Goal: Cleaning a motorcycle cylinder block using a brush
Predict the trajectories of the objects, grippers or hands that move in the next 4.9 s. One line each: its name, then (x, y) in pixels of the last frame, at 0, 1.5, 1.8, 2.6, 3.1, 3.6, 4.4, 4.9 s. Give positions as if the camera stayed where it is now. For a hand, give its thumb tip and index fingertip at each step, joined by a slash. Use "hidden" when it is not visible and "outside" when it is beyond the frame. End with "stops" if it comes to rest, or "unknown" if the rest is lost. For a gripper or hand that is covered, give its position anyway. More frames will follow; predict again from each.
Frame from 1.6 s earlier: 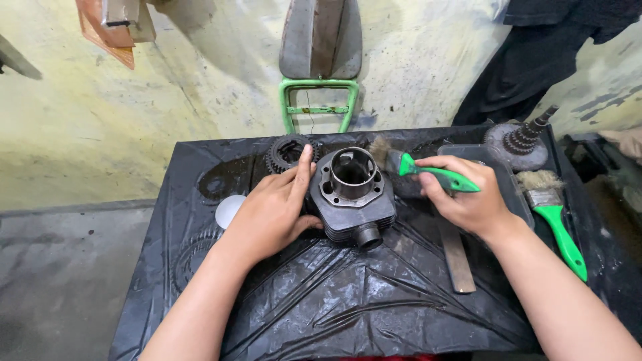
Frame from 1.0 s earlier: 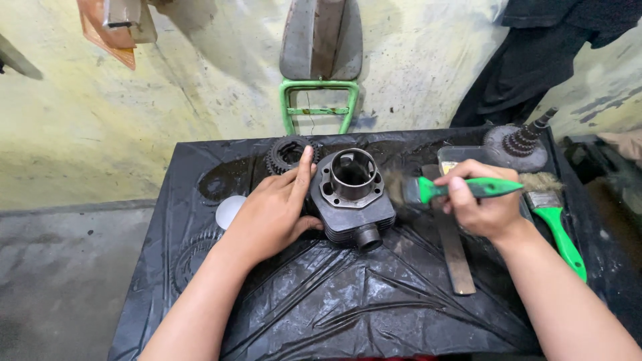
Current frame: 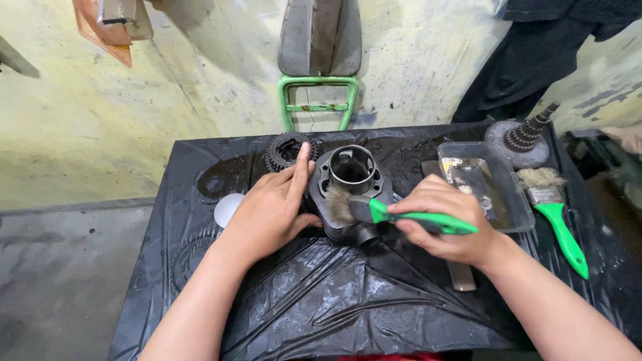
green-handled paintbrush: (397, 215) (394, 219) (442, 199) (428, 189) (428, 205) (409, 209) (441, 191) (447, 182)
left hand: (320, 227)/(307, 148) (320, 227)/(306, 150) (321, 227)/(306, 149) (320, 228)/(305, 149) (320, 227)/(305, 148) (319, 226)/(306, 149) (320, 226)/(306, 149) (317, 225)/(334, 162)
right hand: (397, 219)/(389, 212) (398, 233)/(389, 217) (448, 198)/(439, 197) (430, 196)/(423, 187) (433, 196)/(424, 202) (413, 202)/(404, 202) (442, 176)/(436, 188) (447, 169)/(443, 179)

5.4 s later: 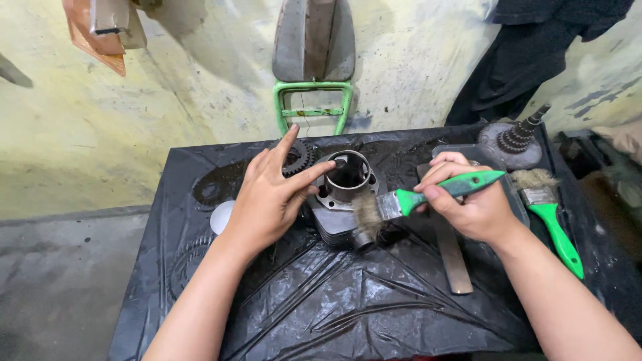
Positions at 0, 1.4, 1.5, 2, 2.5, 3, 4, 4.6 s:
green-handled paintbrush: (426, 196) (434, 194) (422, 219) (440, 211) (443, 196) (439, 211) (446, 194) (437, 227)
left hand: (316, 187)/(332, 164) (336, 196)/(325, 176) (337, 197)/(324, 179) (356, 200)/(336, 197) (326, 190)/(323, 186) (344, 205)/(331, 200) (325, 202)/(321, 183) (314, 259)/(313, 168)
right hand: (426, 188)/(422, 195) (430, 182)/(434, 195) (413, 209)/(419, 221) (430, 198)/(443, 215) (441, 181)/(443, 196) (433, 200)/(439, 214) (444, 179)/(449, 200) (426, 214)/(439, 235)

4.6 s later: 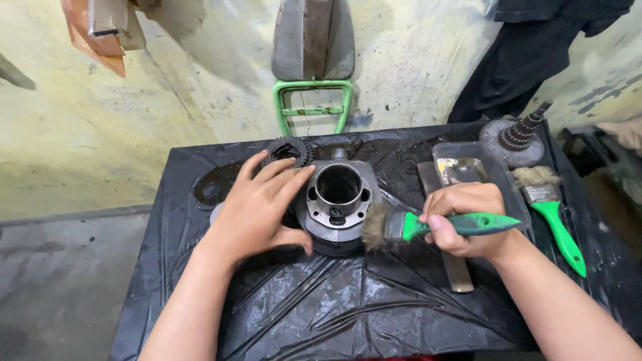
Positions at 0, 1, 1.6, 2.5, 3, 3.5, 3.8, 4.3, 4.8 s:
green-handled paintbrush: (435, 226) (438, 219) (440, 203) (446, 181) (431, 187) (415, 195) (426, 202) (399, 224) (383, 232)
right hand: (424, 213)/(437, 234) (434, 207)/(437, 223) (439, 196)/(439, 203) (443, 172)/(445, 176) (445, 195)/(430, 179) (428, 198)/(415, 191) (437, 195)/(422, 197) (397, 227)/(394, 221) (377, 234)/(375, 229)

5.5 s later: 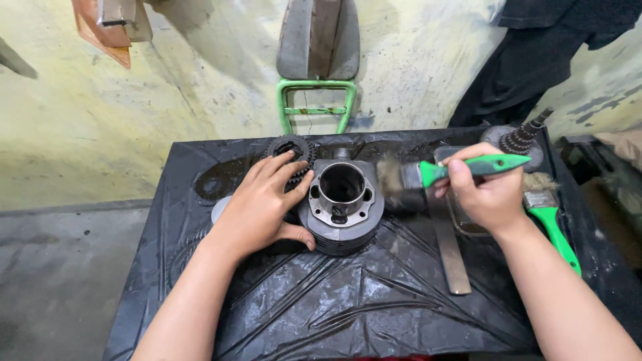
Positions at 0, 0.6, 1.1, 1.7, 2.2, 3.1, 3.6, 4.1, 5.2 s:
green-handled paintbrush: (447, 171) (440, 209) (435, 214) (439, 213) (443, 208) (443, 206) (449, 198) (434, 206) (440, 197)
left hand: (311, 251)/(313, 176) (312, 250)/(313, 176) (312, 251)/(314, 177) (312, 250)/(313, 176) (317, 226)/(311, 154) (341, 214)/(331, 190) (340, 212)/(331, 185) (353, 205)/(326, 191) (304, 247)/(299, 149)
right hand: (451, 163)/(444, 164) (438, 200)/(434, 207) (431, 206)/(432, 210) (436, 207)/(436, 213) (440, 204)/(442, 208) (440, 199)/(439, 204) (454, 186)/(449, 193) (434, 201)/(432, 206) (444, 187)/(437, 191)

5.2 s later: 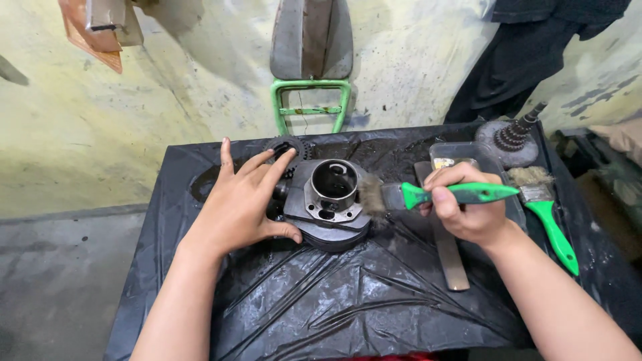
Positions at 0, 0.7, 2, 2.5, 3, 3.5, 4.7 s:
green-handled paintbrush: (433, 196) (435, 193) (428, 198) (426, 181) (418, 193) (422, 175) (426, 186)
left hand: (300, 249)/(292, 151) (320, 247)/(299, 154) (332, 192)/(321, 180) (334, 194)/(320, 191) (310, 197)/(312, 167) (312, 194)/(311, 177) (303, 257)/(292, 172)
right hand: (437, 185)/(431, 189) (439, 180)/(435, 185) (427, 186)/(422, 195) (430, 170)/(419, 174) (418, 184)/(412, 190) (423, 162)/(414, 171) (426, 172)/(416, 182)

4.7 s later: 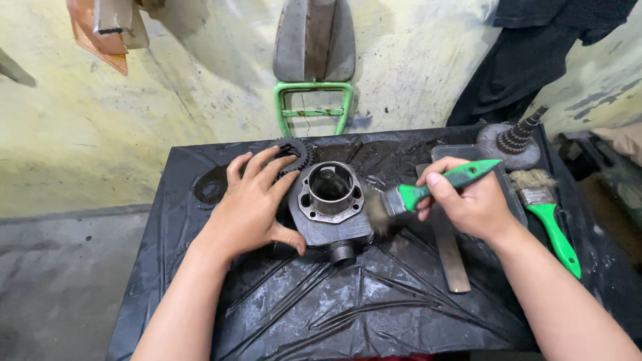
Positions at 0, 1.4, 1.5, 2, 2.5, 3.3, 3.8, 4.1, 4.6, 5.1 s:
green-handled paintbrush: (429, 190) (433, 173) (420, 181) (409, 211) (413, 197) (410, 234) (411, 224) (436, 170) (424, 185) (410, 221)
right hand: (430, 175)/(419, 185) (438, 171)/(422, 167) (425, 179)/(411, 173) (414, 206)/(401, 208) (418, 187)/(407, 191) (411, 224)/(405, 231) (413, 212)/(407, 218) (439, 163)/(426, 160) (427, 183)/(412, 176) (418, 231)/(398, 221)

